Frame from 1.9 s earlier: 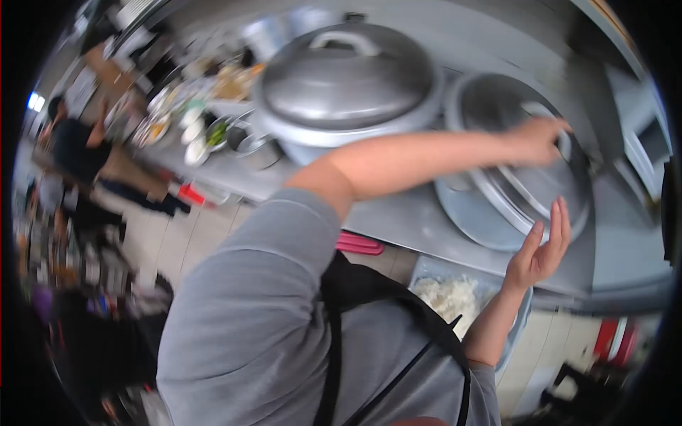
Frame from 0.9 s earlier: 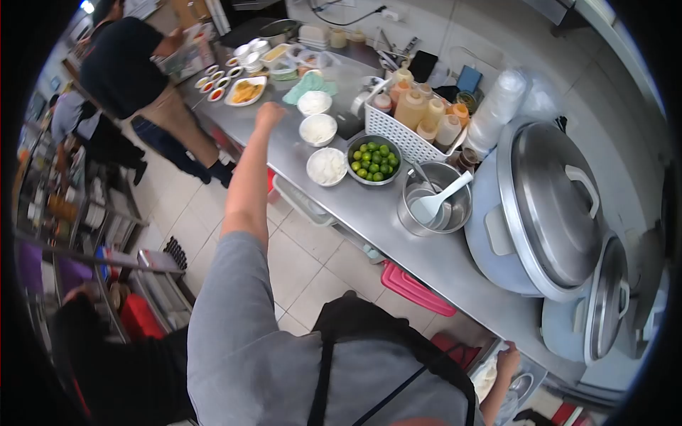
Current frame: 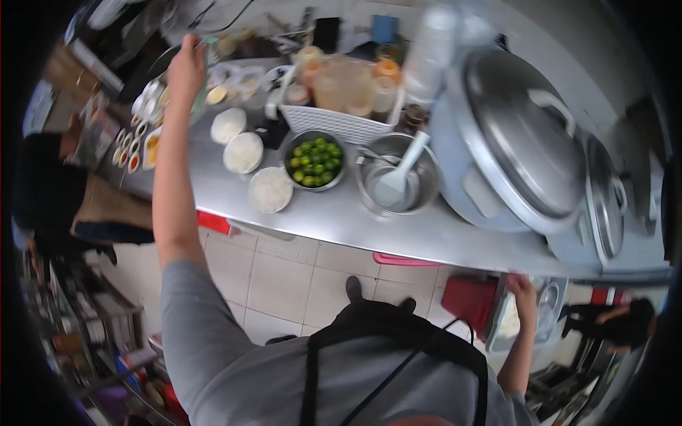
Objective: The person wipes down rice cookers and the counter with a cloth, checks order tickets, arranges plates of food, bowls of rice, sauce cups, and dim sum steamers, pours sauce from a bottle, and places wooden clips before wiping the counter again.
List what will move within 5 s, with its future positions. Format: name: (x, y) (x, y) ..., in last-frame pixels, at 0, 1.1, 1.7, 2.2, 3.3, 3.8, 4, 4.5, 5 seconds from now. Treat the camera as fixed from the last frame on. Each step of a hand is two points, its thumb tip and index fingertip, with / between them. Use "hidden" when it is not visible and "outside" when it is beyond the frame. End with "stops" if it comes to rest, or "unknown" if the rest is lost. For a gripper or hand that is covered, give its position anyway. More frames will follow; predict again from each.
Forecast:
green cloth: (205, 66) (585, 168) (562, 303) (585, 321) (615, 230) (611, 221) (605, 209) (607, 233) (596, 152)
left hand: (204, 44)/(197, 41) (621, 228)/(620, 220) (624, 196)/(627, 182) (621, 197)/(624, 193) (606, 222)/(608, 192) (606, 222)/(608, 191) (605, 221)/(609, 192) (605, 223)/(603, 182) (599, 231)/(605, 185)
right hand: (512, 281)/(511, 276) (591, 188)/(590, 175) (573, 298)/(571, 297) (594, 324)/(593, 323) (621, 242)/(623, 232) (613, 223)/(618, 217) (616, 201)/(615, 198) (616, 247)/(619, 235) (599, 144)/(594, 140)

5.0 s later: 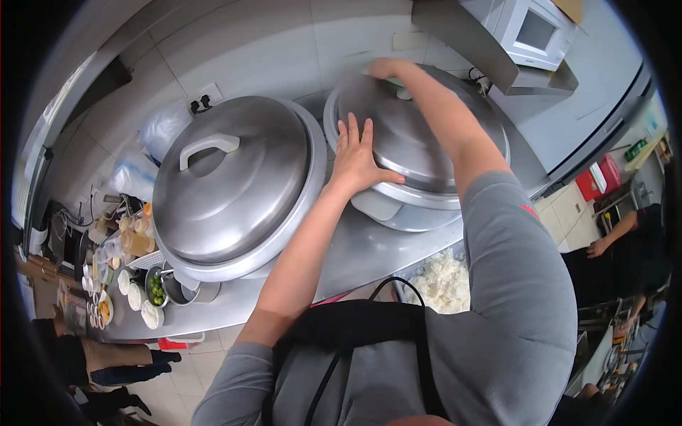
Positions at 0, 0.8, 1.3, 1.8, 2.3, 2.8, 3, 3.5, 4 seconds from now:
green cloth: (392, 80) (436, 82) (382, 145) (228, 187) (317, 153) (488, 233) (464, 217) (453, 178) (423, 157)
pale blue rice cooker: (416, 202) (416, 202) (416, 202) (416, 202) (416, 202) (416, 202) (405, 197) (390, 162) (382, 157)
steel rice cooker lid with white handle: (416, 128) (416, 128) (416, 128) (416, 128) (416, 128) (416, 128) (421, 124) (401, 97) (394, 101)
left hand: (401, 184)/(365, 122) (400, 178)/(362, 127) (405, 226)/(406, 169) (202, 146)/(198, 135) stops
right hand: (370, 74)/(368, 74) (437, 82)/(441, 81) (380, 163)/(376, 150) (238, 230)/(221, 224) (311, 183)/(308, 167) (492, 236)/(491, 223) (471, 202)/(477, 194) (455, 171)/(462, 161) (416, 159)/(420, 136)

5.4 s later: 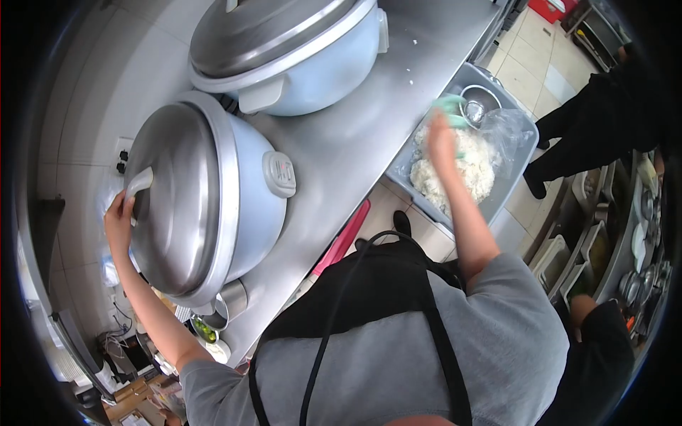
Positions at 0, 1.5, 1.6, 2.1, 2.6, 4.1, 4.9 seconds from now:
green cloth: (447, 114) (416, 66) (411, 60) (475, 37) (450, 62) (468, 29) outside
right hand: (427, 124)/(426, 128) (396, 71)/(398, 58) (389, 66)/(390, 50) (462, 32)/(488, 39) (443, 81)/(448, 66) (462, 28)/(485, 29) outside

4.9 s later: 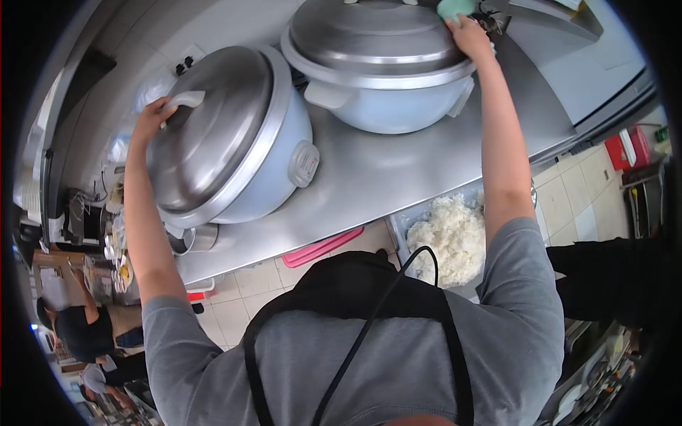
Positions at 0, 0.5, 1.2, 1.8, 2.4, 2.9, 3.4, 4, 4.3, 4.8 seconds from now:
green cloth: (456, 9) (393, 187) (363, 157) (341, 136) (388, 186) (279, 231) (446, 171) (240, 245) (199, 233) (226, 255)
steel pot with rice paddle: (195, 236) (195, 236) (195, 236) (195, 236) (195, 236) (195, 236) (195, 236) (190, 270) (201, 326) (197, 298)
left hand: (174, 107)/(173, 99) (175, 108)/(173, 99) (176, 107)/(174, 98) (176, 107)/(174, 99) (158, 164)/(153, 144) (211, 299)/(209, 288) (184, 254)/(192, 252) (191, 293)/(188, 292) (203, 349)/(199, 345) (195, 322)/(192, 318)
right hand: (450, 19)/(459, 14) (384, 201)/(391, 178) (305, 104)/(307, 95) (320, 147)/(316, 134) (411, 168)/(411, 160) (272, 243)/(271, 228) (431, 170)/(439, 155) (233, 253)/(223, 239) (193, 244)/(188, 230) (246, 271)/(228, 264)

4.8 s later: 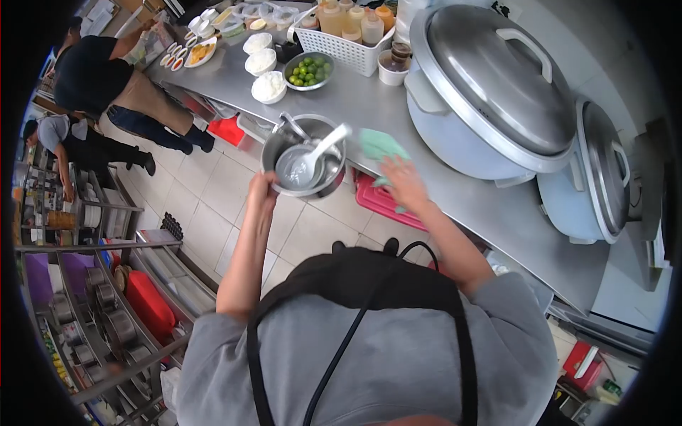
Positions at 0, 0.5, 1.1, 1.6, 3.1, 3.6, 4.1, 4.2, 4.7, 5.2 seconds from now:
green cloth: (384, 154) (534, 248) (355, 152) (221, 161) (239, 39) stops
steel pot with rice paddle: (305, 157) (368, 97) stops
left hand: (276, 177)/(274, 169) (347, 106)/(346, 106) (250, 197)/(252, 198) (212, 193)/(200, 174) outside unknown
right hand: (388, 188)/(382, 165) (520, 269)/(525, 247) (362, 178)/(344, 166) (214, 159)/(212, 143) (218, 47)/(229, 35) (224, 74)/(228, 66) stops

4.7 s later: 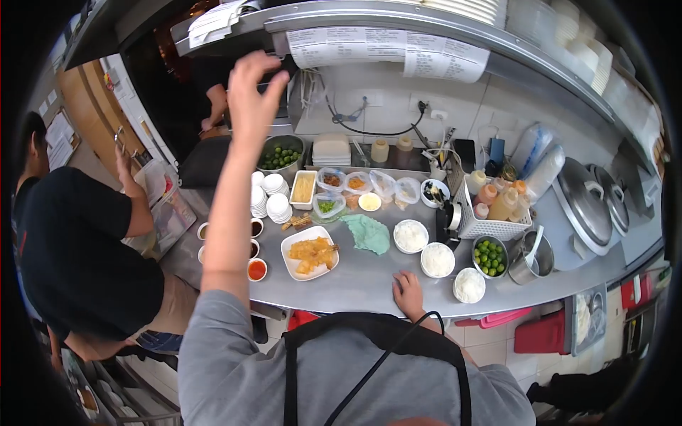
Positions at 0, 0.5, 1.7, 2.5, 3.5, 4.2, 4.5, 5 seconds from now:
green cloth: (367, 233) (367, 233) (367, 233) (384, 300) (343, 249) (475, 315) (463, 306) (431, 282)
white square plate of fried food: (310, 253) (310, 253) (310, 253) (310, 253) (312, 247) (317, 235) stops
white bowl of rice: (410, 235) (410, 235) (410, 235) (410, 235) (410, 235) (410, 235) (413, 239) (365, 220)
white bowl of rice: (437, 260) (437, 260) (437, 260) (437, 260) (437, 260) (437, 260) (437, 260) (406, 232)
white bowl of rice: (469, 285) (469, 285) (469, 285) (469, 285) (469, 285) (469, 285) (464, 281) (430, 257)
printed order ticket: (423, 55) (423, 55) (421, 85) hidden hidden hidden hidden hidden
left hand: (284, 76)/(276, 61) (392, 107)/(393, 94) (396, 104)/(401, 100) (281, 197)/(285, 192) (294, 267)/(296, 257) (388, 251)/(390, 211) (411, 255)/(435, 224) (385, 246)/(407, 213)
right hand: (396, 285)/(397, 276) (398, 285)/(399, 277) (398, 285)/(398, 277) (405, 311)/(399, 305) (342, 266)/(340, 250) (491, 313)/(487, 312) (479, 291)/(477, 287) (443, 268)/(443, 263)

